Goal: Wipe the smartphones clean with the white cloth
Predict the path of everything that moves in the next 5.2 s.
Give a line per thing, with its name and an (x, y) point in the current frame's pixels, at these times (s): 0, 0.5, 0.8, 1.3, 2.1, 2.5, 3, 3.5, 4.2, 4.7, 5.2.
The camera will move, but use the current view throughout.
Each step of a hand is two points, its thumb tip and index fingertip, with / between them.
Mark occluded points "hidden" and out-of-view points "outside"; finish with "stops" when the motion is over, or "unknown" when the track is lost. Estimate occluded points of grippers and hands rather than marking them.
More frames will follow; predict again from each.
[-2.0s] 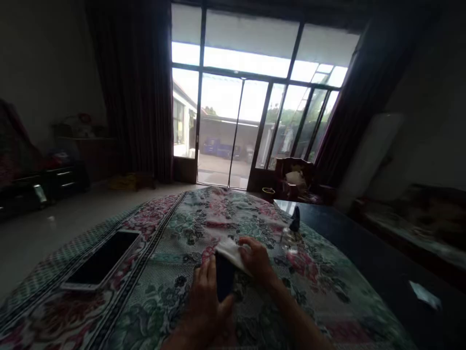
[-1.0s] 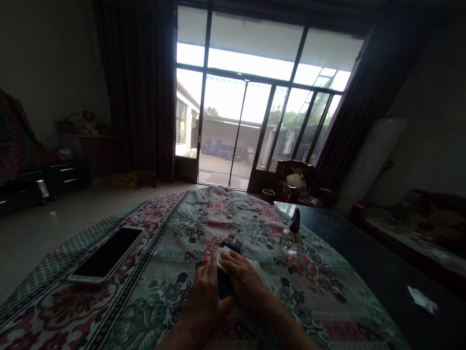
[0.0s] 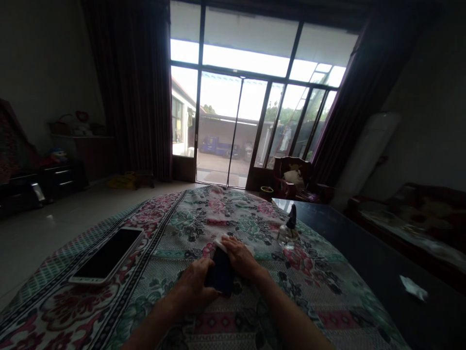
dark blue smartphone: (221, 269) (224, 267) (225, 261) (225, 266) (228, 260) (226, 259) (228, 258) (228, 253) stops
white cloth: (231, 248) (229, 261) (225, 274) (227, 247) (230, 277) (229, 258) (228, 241) (231, 265) (234, 269) (230, 270) (236, 266)
left hand: (210, 290)/(216, 273) (214, 291)/(215, 276) (212, 290)/(212, 283) (210, 284)/(215, 278) (216, 283)/(212, 276) (216, 280)/(214, 256) (219, 277)/(218, 266) (215, 277)/(211, 261) (212, 280)/(220, 255) (210, 277)/(221, 257) (217, 279)/(221, 255)
right hand: (227, 248)/(217, 242) (230, 272)/(215, 262) (232, 287)/(214, 279) (225, 248)/(214, 245) (231, 294)/(213, 284) (227, 265)/(215, 261) (227, 241)/(217, 237) (234, 277)/(218, 271) (242, 278)/(228, 278) (235, 284)/(220, 281) (244, 278)/(230, 278)

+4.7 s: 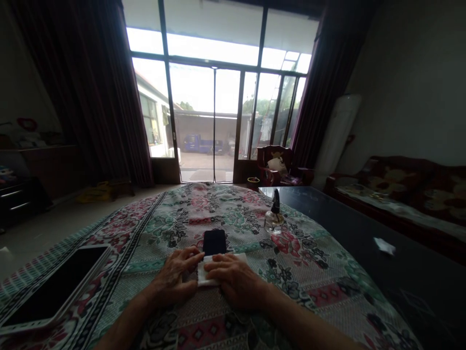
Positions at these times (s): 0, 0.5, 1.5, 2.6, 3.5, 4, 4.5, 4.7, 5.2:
white cloth: (216, 269) (222, 264) (211, 236) (213, 246) (215, 270) (216, 269) (222, 265) (221, 261) (218, 236)
left hand: (195, 281)/(206, 257) (203, 282)/(206, 255) (205, 280)/(206, 254) (202, 282)/(198, 240) (202, 291)/(204, 245) (203, 289)/(206, 245) (207, 286)/(206, 244) (209, 282)/(207, 243) (204, 281)/(208, 244)
right hand: (222, 283)/(205, 285) (231, 275)/(216, 278) (212, 240)/(202, 242) (218, 256)/(202, 251) (225, 284)/(202, 286) (224, 283)/(202, 285) (231, 278)/(211, 281) (229, 272)/(210, 272) (216, 237)/(206, 239)

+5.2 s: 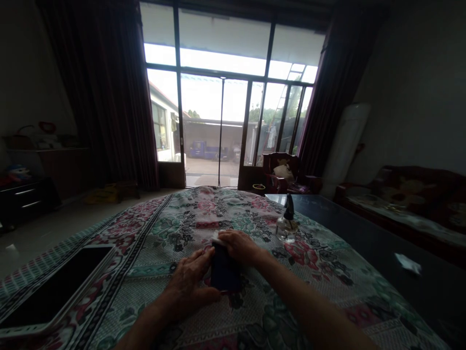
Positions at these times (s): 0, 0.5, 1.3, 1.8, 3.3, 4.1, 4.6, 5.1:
dark blue smartphone: (226, 264) (220, 265) (221, 259) (220, 259) (220, 251) (221, 250) (219, 254) (223, 252)
white cloth: (227, 241) (238, 245) (223, 259) (237, 242) (223, 257) (217, 261) (245, 243) (214, 258)
left hand: (213, 292)/(216, 249) (198, 275)/(205, 246) (208, 281)/(202, 242) (211, 279)/(201, 243) (212, 273)/(201, 242) (211, 272)/(202, 242) (205, 273)/(205, 240) (203, 271)/(199, 239)
right hand: (225, 242)/(214, 244) (243, 250)/(230, 247) (216, 280)/(205, 265) (240, 250)/(228, 244) (221, 271)/(210, 266) (213, 283)/(204, 279) (240, 245)/(230, 238) (205, 279)/(195, 267)

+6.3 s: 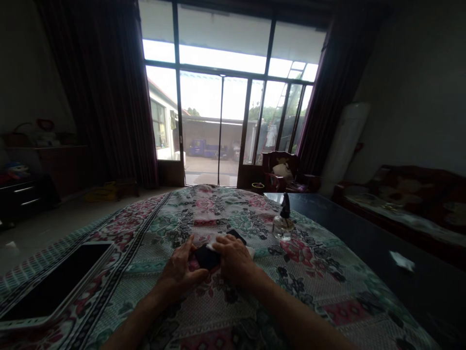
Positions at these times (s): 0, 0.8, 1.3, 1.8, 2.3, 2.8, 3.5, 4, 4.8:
white cloth: (225, 249) (218, 252) (227, 243) (206, 257) (237, 249) (215, 244) (236, 236) (211, 249) (232, 237)
right hand: (219, 256)/(210, 250) (219, 266)/(212, 265) (231, 251)/(223, 252) (210, 266)/(205, 275) (233, 239)/(232, 241) (210, 264)/(204, 246) (235, 244)/(227, 234) (205, 273)/(199, 258) (236, 246)/(226, 237)

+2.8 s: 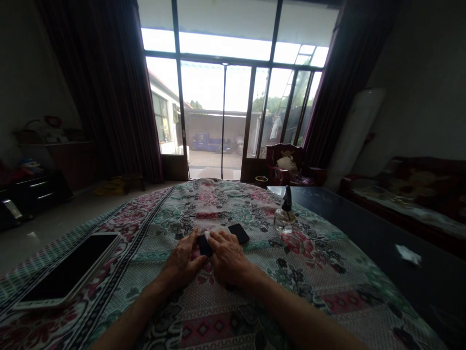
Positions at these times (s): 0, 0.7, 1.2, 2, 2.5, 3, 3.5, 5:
white cloth: (216, 235) (237, 228) (212, 241) (233, 230) (241, 238) (226, 244) (212, 246) (207, 236)
right hand: (211, 254)/(205, 237) (236, 235)/(229, 227) (206, 263)/(200, 249) (237, 238)/(227, 229) (244, 253)/(234, 238) (222, 270)/(213, 249) (207, 271)/(198, 257) (207, 247)/(197, 241)

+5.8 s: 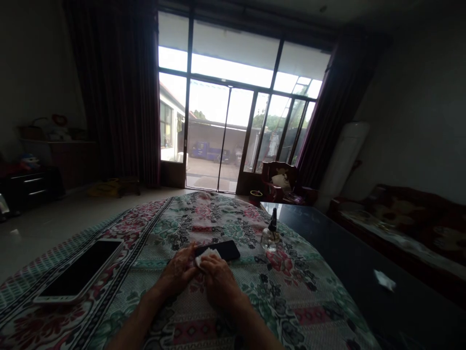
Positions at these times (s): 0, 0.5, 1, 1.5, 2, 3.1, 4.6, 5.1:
white cloth: (208, 257) (231, 251) (228, 244) (211, 245) (204, 248) (227, 248) (206, 257) (207, 256)
right hand: (207, 271)/(195, 271) (236, 264)/(225, 253) (230, 250)/(221, 244) (208, 258)/(202, 248) (197, 264)/(188, 257) (231, 257)/(221, 248) (197, 272)/(192, 264) (198, 273)/(194, 261)

